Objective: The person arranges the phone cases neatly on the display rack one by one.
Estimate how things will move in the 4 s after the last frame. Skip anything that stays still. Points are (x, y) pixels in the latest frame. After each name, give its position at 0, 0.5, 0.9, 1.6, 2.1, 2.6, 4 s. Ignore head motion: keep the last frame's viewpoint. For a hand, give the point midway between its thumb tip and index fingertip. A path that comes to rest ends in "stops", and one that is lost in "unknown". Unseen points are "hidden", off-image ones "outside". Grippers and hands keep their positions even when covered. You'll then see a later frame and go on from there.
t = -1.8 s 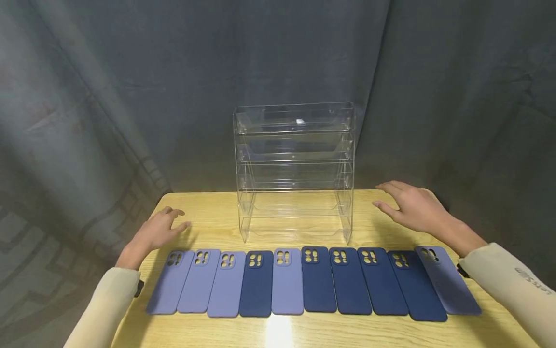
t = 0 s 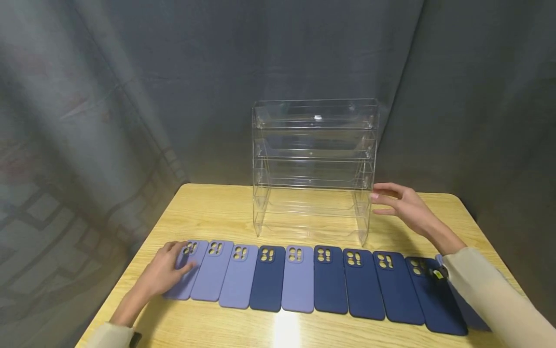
right hand: (378, 192) (375, 191) (375, 196) (374, 201) stops

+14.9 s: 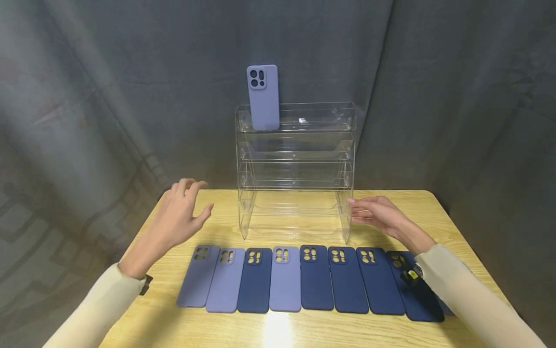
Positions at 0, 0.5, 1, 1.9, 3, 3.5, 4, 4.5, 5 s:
lavender phone case: (199, 276) (199, 276) (199, 276) (199, 276) (194, 278) (193, 272) (200, 250) (207, 219) (218, 196)
left hand: (209, 195) (201, 230) (208, 251) (211, 256) (213, 260) (212, 253) (214, 229) (216, 200) (227, 177)

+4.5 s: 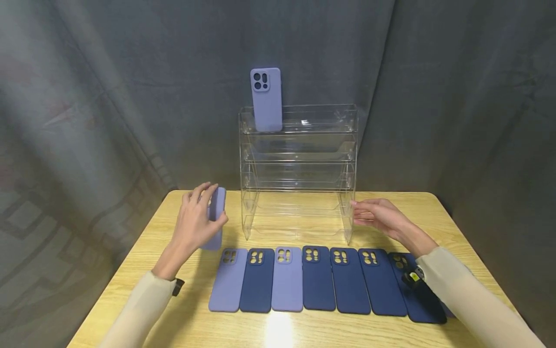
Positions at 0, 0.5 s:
lavender phone case: (211, 218) (222, 196)
left hand: (220, 200) (231, 178)

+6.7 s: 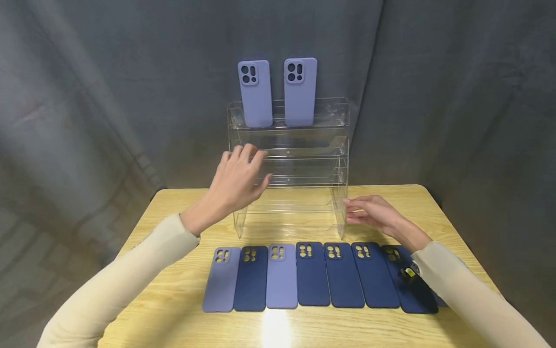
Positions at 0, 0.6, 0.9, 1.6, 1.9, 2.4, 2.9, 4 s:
left hand: (269, 164) (240, 228) (234, 248) (233, 263) (236, 263) (235, 261) (234, 262) (233, 254)

